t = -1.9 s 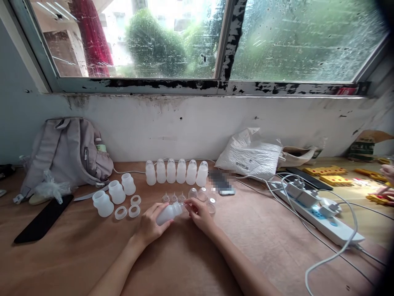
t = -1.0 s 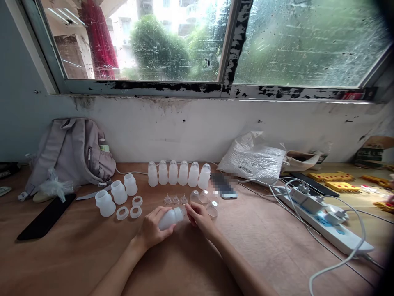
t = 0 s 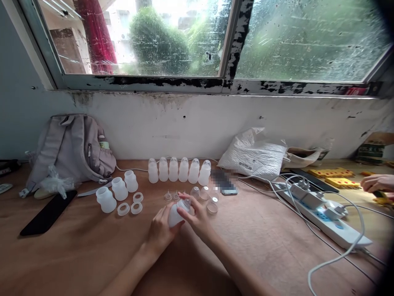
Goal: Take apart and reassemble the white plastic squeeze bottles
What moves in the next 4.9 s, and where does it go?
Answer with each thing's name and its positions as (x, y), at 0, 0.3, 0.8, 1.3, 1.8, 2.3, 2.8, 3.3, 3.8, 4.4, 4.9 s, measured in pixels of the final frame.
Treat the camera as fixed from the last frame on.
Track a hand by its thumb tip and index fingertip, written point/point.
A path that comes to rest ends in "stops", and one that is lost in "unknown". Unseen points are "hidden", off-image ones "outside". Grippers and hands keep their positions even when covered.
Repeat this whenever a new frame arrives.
white plastic bottle: (176, 215) (173, 212) (174, 215) (176, 216) (174, 218) (175, 216) (162, 200) (148, 183) (147, 186) (145, 177) (144, 176)
white screw collar with clear nipple: (184, 205) (181, 203) (182, 209) (184, 210) (183, 214) (183, 211) (162, 190) (146, 175) (144, 175) (143, 167) (143, 166)
clear dome cap: (212, 206) (212, 206) (198, 197) (189, 207) (188, 212) (188, 208) (162, 187) (146, 173) (143, 171) (143, 165) (143, 164)
left hand: (182, 221)/(177, 205) (177, 219)/(173, 204) (177, 222)/(176, 206) (178, 224)/(178, 207) (178, 227)/(177, 210) (180, 225)/(178, 207) (165, 208)/(160, 193) (153, 190)/(141, 177) (145, 170)/(143, 166) (144, 166)/(144, 161) (143, 164)/(144, 161)
right hand: (183, 205)/(181, 196) (211, 188)/(211, 192) (204, 190)/(200, 194) (194, 196)/(190, 203) (193, 200)/(189, 208) (193, 198)/(187, 205) (182, 206)/(179, 203) (180, 207)/(177, 207) (180, 208)/(177, 207) stops

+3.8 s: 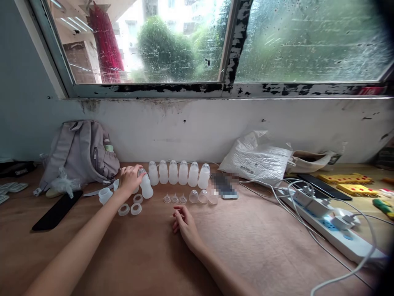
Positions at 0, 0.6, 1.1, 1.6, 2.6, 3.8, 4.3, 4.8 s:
white plastic bottle: (146, 187) (144, 179) stops
white screw collar with clear nipple: (143, 177) (143, 170) stops
white screw ring: (136, 209) (136, 209) (136, 209) (136, 209) (161, 204) (171, 209) (177, 213) (177, 214)
clear silicone nipple: (183, 199) (183, 199) (183, 199) (183, 199) (182, 201) (175, 211) (177, 213) (178, 214)
left hand: (144, 173)/(143, 169) (143, 169)/(144, 164) (143, 167)/(144, 163) (144, 168)/(142, 160) (163, 205)/(163, 207) (168, 206)/(172, 204) (174, 210)/(178, 208) (176, 216)/(179, 208)
right hand: (176, 210)/(174, 209) (176, 211)/(173, 211) (175, 211)/(173, 212) (175, 212)/(172, 212) (182, 209)/(178, 200) (178, 215)/(178, 204) (180, 215)/(179, 212) (180, 213)/(181, 213)

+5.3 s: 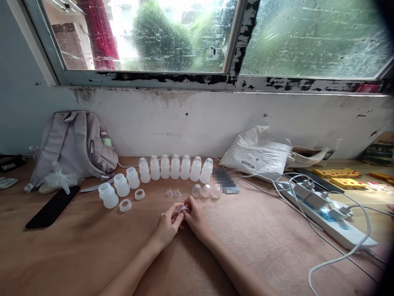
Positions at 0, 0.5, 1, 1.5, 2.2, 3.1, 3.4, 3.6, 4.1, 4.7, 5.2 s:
white plastic bottle: (132, 178) (132, 178) (132, 178) (132, 178) (164, 208) (167, 210) (168, 211) (168, 210) (176, 226) (173, 206) (169, 207)
white screw ring: (183, 210) (174, 206) (173, 209) (177, 202) (180, 199) (178, 206) (179, 207) (179, 206) (185, 210) (179, 197) (176, 200)
clear silicone nipple: (183, 210) (176, 206) (174, 209) (178, 197) (180, 194) (183, 204) (184, 206) (184, 205) (189, 204) (183, 193) (180, 197)
left hand: (184, 214)/(186, 206) (173, 207)/(176, 202) (175, 204)/(175, 212) (151, 186)/(140, 175) (165, 212)/(169, 210) (164, 215)/(171, 202) (164, 215)/(173, 203) (167, 216)/(173, 201) (179, 215)/(187, 217) (176, 214)/(172, 197) (172, 213)/(170, 196)
right hand: (186, 211)/(185, 208) (180, 208)/(176, 205) (177, 217)/(180, 225) (184, 207)/(186, 215) (186, 204)/(183, 206) (188, 204)/(185, 207) (187, 203)/(192, 214) (187, 203)/(190, 212) (188, 204)/(181, 199) (192, 199)/(194, 184) (192, 198)/(193, 189)

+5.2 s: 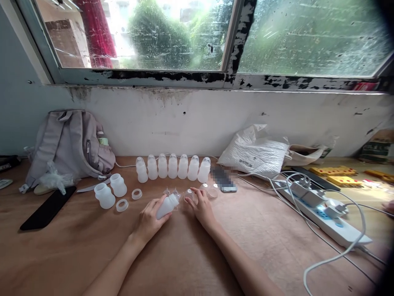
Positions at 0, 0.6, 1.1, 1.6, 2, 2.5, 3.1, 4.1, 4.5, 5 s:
white plastic bottle: (166, 207) (164, 209) (164, 210) (165, 211) (165, 211) (167, 211) (177, 214) (124, 177) stops
white screw ring: (173, 200) (172, 201) (172, 203) (176, 206) (176, 207) (177, 206) (177, 200) (126, 164) (127, 168) (128, 167)
clear silicone nipple: (177, 197) (175, 198) (177, 200) (180, 203) (181, 206) (181, 205) (177, 196) (125, 161) (126, 165) (127, 164)
clear dome cap: (190, 197) (186, 197) (188, 196) (181, 203) (180, 206) (181, 205) (177, 196) (125, 161) (126, 165) (127, 165)
left hand: (169, 213)/(167, 196) (166, 214)/(165, 196) (167, 215)/(167, 197) (168, 217)/(170, 199) (168, 218)/(170, 201) (169, 217)/(170, 202) (180, 220)/(174, 199) (130, 162)/(125, 159) (131, 167)/(127, 163) (139, 179)/(138, 178)
right hand: (189, 197)/(191, 189) (190, 196)/(190, 190) (194, 194)/(192, 190) (188, 199)/(184, 195) (185, 200)/(182, 198) (184, 199)/(182, 197) (186, 201)/(181, 194) (190, 195)/(186, 196) (189, 196)/(186, 197) (180, 205)/(177, 198)

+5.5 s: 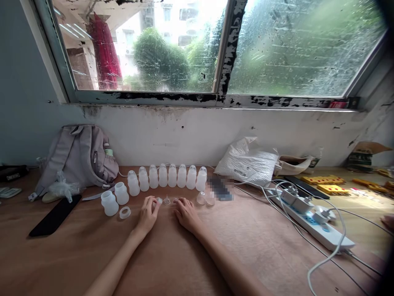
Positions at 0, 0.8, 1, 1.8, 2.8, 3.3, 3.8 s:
white screw ring: (158, 201) (170, 208) (170, 209) (173, 210) (175, 214) (176, 214) (169, 212)
clear silicone nipple: (175, 201) (178, 207) (179, 208) (176, 211) (175, 214) (177, 214) (171, 212)
left hand: (158, 203)/(158, 204) (165, 202)/(168, 204) (166, 203)/(168, 204) (174, 210)/(174, 205) (174, 219)/(178, 209) (175, 219)/(179, 209) (169, 209)/(169, 204)
right hand: (177, 210)/(174, 203) (181, 208)/(177, 202) (182, 208)/(180, 205) (179, 212)/(177, 209) (179, 214)/(180, 212) (180, 214)/(181, 213) (174, 211)/(173, 211)

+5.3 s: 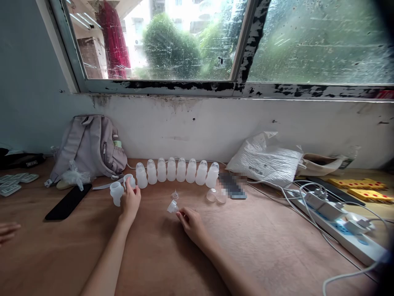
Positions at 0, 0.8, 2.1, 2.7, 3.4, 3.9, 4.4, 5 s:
white plastic bottle: (130, 183) (174, 202) (176, 206) (188, 219) (188, 214) (171, 200) (178, 207) (177, 208)
white screw ring: (172, 207) (184, 200) (184, 201) (195, 209) (196, 203) (173, 190) (188, 201) (189, 201)
clear silicone nipple: (174, 204) (189, 200) (189, 198) (201, 202) (199, 196) (174, 184) (193, 197) (194, 198)
clear dome cap: (211, 195) (211, 195) (211, 195) (211, 195) (211, 195) (210, 196) (208, 193) (195, 198)
left hand: (137, 187)/(132, 178) (175, 207)/(174, 194) (178, 213)/(178, 199) (196, 221)/(193, 211) (195, 220)/(190, 203) (176, 204)/(169, 192) (181, 212)/(179, 198) (180, 209)/(178, 201)
right hand: (179, 213)/(179, 219) (192, 202)/(188, 201) (193, 201)/(190, 198) (192, 200)/(189, 201) (190, 200)/(190, 198) (204, 197)/(206, 188) (210, 192)/(211, 188) (200, 196)/(198, 193)

